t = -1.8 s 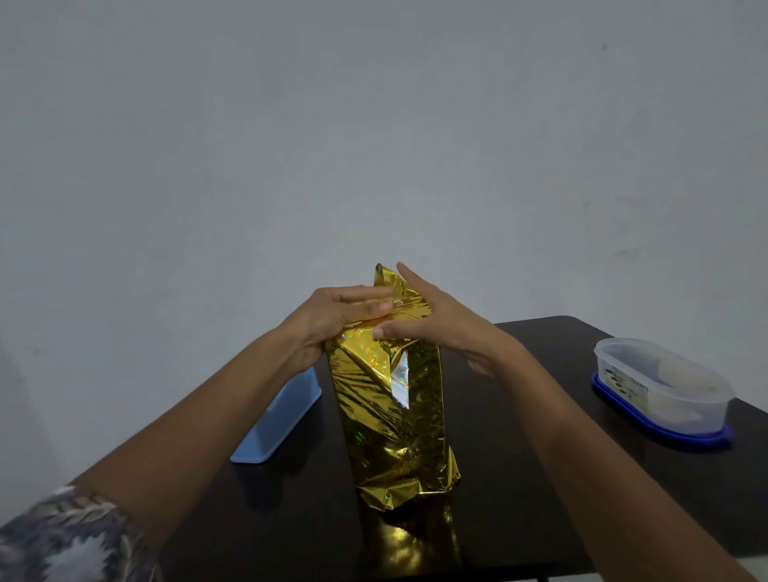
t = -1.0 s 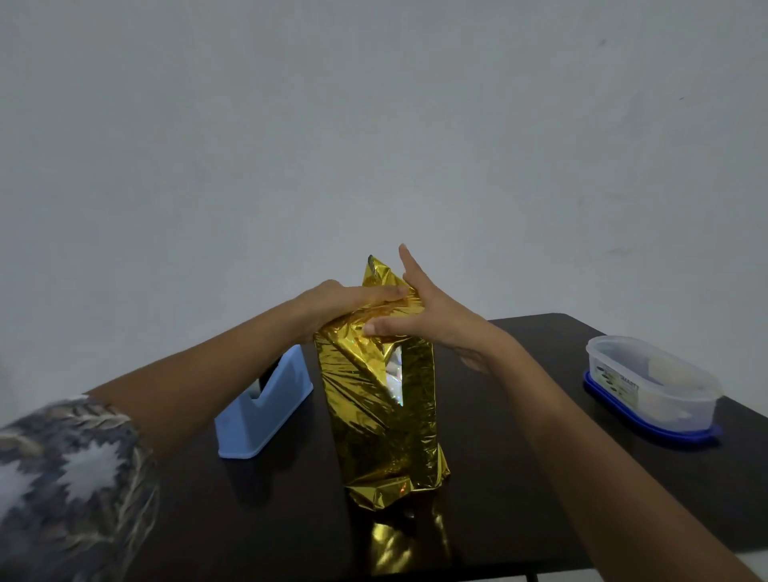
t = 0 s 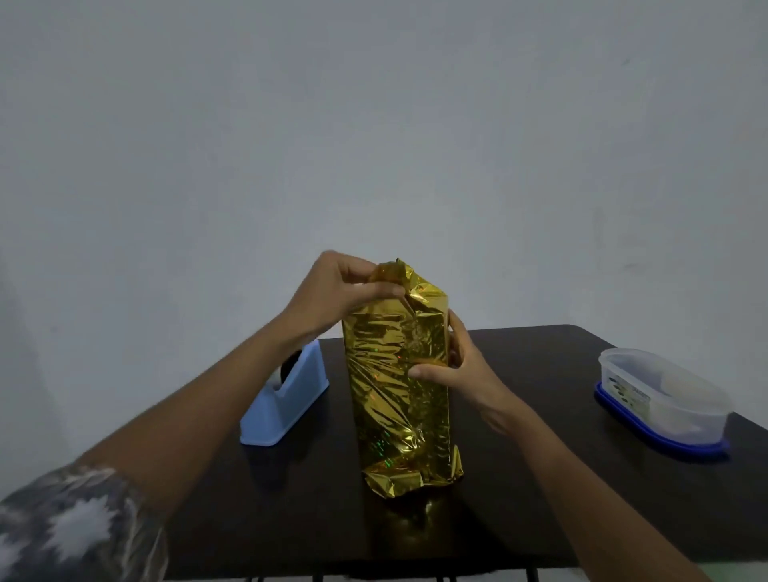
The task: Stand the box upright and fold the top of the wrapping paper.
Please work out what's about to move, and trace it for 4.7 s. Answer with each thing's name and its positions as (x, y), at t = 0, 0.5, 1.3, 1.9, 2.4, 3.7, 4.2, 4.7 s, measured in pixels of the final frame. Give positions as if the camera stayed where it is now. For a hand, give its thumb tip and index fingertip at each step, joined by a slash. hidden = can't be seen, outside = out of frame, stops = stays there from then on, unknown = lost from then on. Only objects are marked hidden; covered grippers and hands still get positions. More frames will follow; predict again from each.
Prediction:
left hand: (401, 294)/(404, 285) (400, 263)/(400, 262) (394, 251)/(401, 240) (396, 264)/(401, 258) (397, 274)/(415, 254) (384, 261)/(386, 244) (393, 265)/(397, 269) (399, 277)/(400, 278)
right hand: (406, 374)/(428, 305) (417, 371)/(433, 301) (411, 270)/(406, 272) (412, 269)/(406, 272) (416, 273)/(408, 276) (403, 270)/(399, 277) (393, 288)/(440, 240) (404, 328)/(452, 256)

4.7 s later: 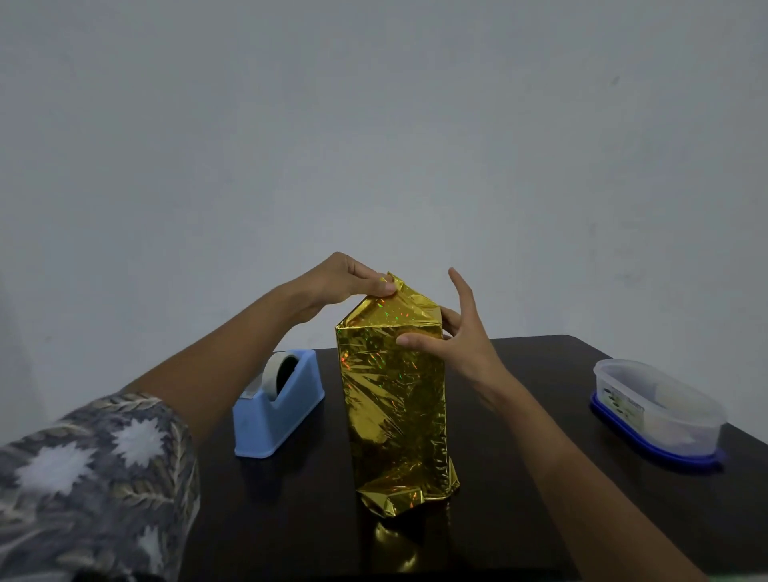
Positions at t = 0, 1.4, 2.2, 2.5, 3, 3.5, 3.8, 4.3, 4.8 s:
piece of clear tape: hidden hidden hidden hidden (250, 372) (244, 394) (244, 400) (231, 414) (380, 297)
left hand: (394, 289)/(396, 290) (395, 310)/(385, 328) (263, 379)/(243, 393) (262, 384)/(252, 385) (250, 373)/(244, 374) (244, 396)/(244, 400) (253, 394)/(245, 409) (242, 412)/(237, 427) (388, 292)/(384, 299)
right hand: (399, 340)/(447, 268) (385, 306)/(420, 295) (381, 310)/(395, 318) (384, 310)/(403, 316) (385, 312)/(398, 318) (382, 314)/(397, 319) (383, 312)/(396, 320) (379, 315)/(396, 313) (387, 307)/(432, 291)

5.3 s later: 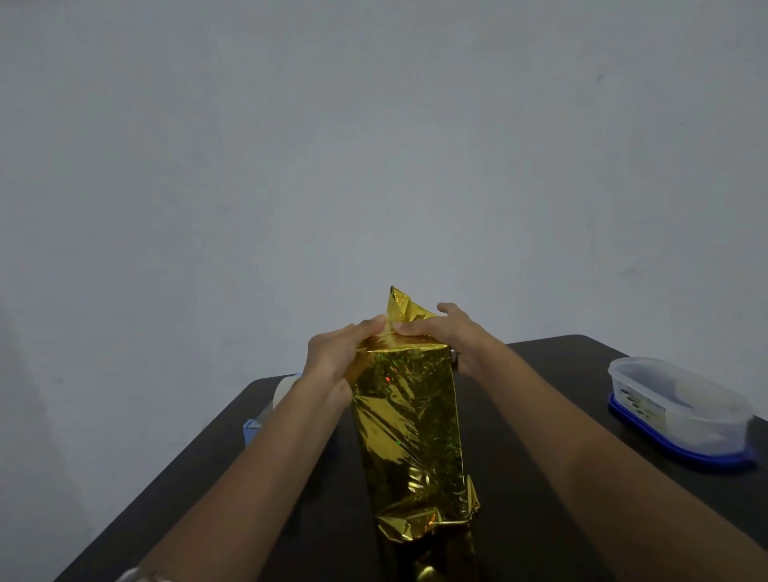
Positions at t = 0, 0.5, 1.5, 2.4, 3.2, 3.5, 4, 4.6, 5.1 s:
piece of clear tape: hidden hidden hidden hidden (255, 431) (257, 434) (249, 460) (406, 312) (413, 314)
left hand: (390, 318)/(378, 327) (389, 327)/(379, 325) (375, 321)/(360, 332) (275, 410)/(264, 421) (255, 436)/(255, 440) (265, 431)/(253, 456) (251, 468)/(250, 472) (408, 306)/(407, 304) (414, 308)/(409, 316)
right hand: (392, 328)/(435, 305) (391, 325)/(435, 303) (395, 321)/(412, 325) (259, 442)/(279, 422) (269, 440)/(285, 417) (266, 441)/(282, 419) (228, 455)/(247, 394) (393, 368)/(446, 299) (397, 374)/(447, 301)

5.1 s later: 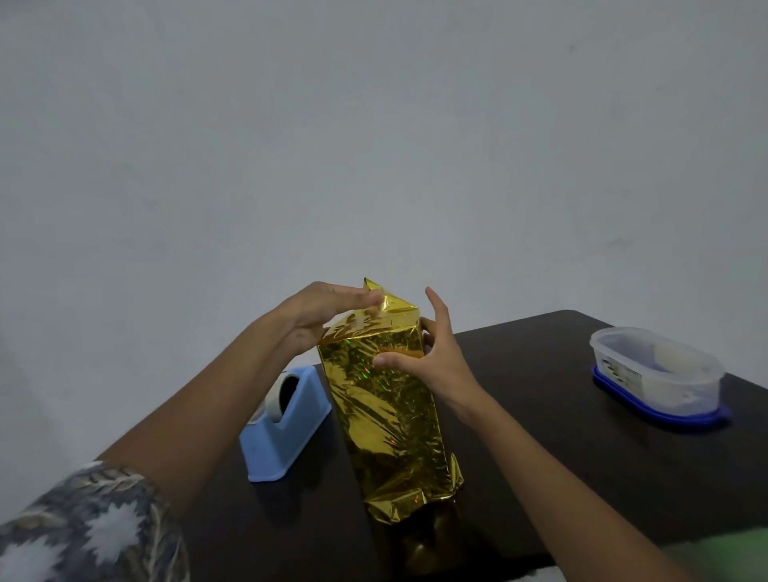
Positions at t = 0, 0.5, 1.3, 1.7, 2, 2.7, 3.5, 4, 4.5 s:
box wrapped in gold foil paper: (386, 408) (387, 410) (389, 411) (407, 410) (417, 402) (408, 385) (409, 391) stops
piece of clear tape: (386, 301) (396, 314) hidden hidden hidden hidden hidden hidden hidden
left hand: (386, 295)/(384, 304) (395, 313)/(387, 311) (410, 302)/(352, 302) (330, 336)/(341, 342) (379, 352)/(370, 339) (393, 299)/(385, 296) (394, 287)/(390, 290) (398, 302)/(395, 301) (398, 313)/(379, 324)
right hand: (372, 360)/(421, 286) (368, 358)/(420, 286) (374, 360)/(422, 281) (405, 343)/(452, 285) (409, 332)/(440, 332) (409, 363)/(427, 308) (415, 366)/(422, 310) (415, 367)/(418, 312) (408, 274)/(411, 289)

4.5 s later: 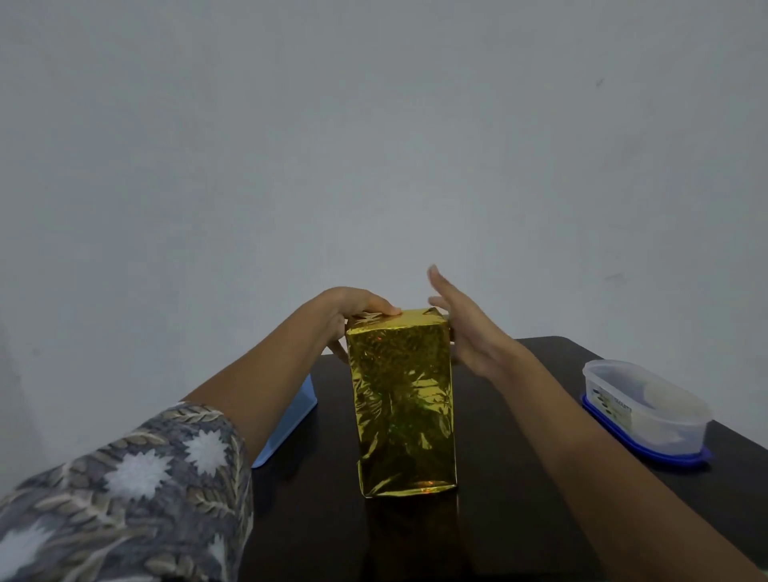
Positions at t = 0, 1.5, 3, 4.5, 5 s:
box wrapped in gold foil paper: (403, 402) (373, 417) stops
piece of clear tape: hidden hidden (231, 408) (300, 315) (328, 334)
left hand: (404, 316)/(383, 325) (247, 384)/(230, 401) (233, 409)/(233, 407) (284, 316)/(295, 328) (339, 348)/(323, 346)
right hand: (422, 279)/(418, 295) (359, 318)/(371, 316) (363, 319)/(376, 314) (351, 324)/(362, 303) (348, 323)/(359, 302)

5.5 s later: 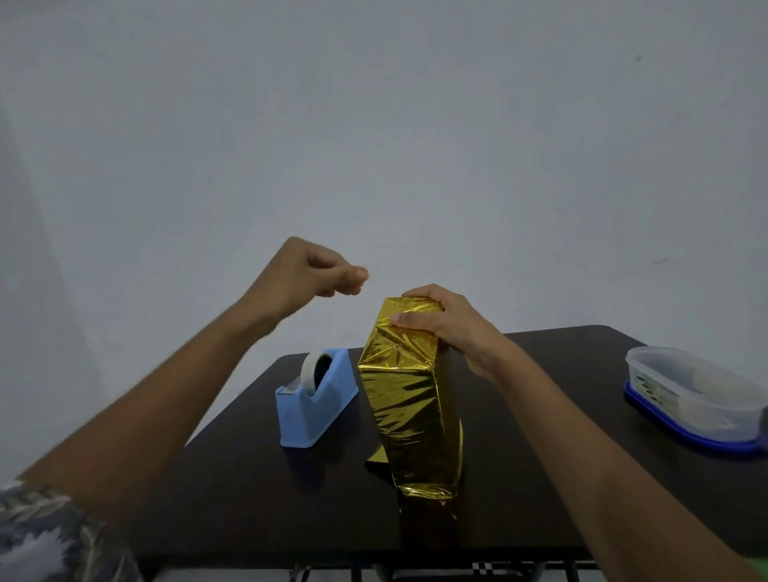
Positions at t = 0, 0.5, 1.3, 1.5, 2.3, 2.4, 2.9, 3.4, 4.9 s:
piece of clear tape: (368, 281) (379, 306) (381, 316) (382, 316) (374, 288) (380, 287) (397, 294) (399, 271) (389, 260)
left hand: (367, 271)/(365, 280) (380, 298)/(374, 308) (380, 310)/(376, 324) (380, 310)/(375, 325) (372, 277)/(368, 299) (377, 278)/(374, 304) (388, 287)/(388, 295) (395, 271)/(397, 274) (382, 256)/(382, 258)
right hand: (391, 313)/(399, 294) (391, 305)/(414, 287) (392, 305)/(414, 288) (392, 305)/(414, 288) (395, 306)/(412, 290) (393, 307)/(408, 292) (406, 294)/(409, 296) (412, 246)/(396, 253) (403, 239)/(414, 223)

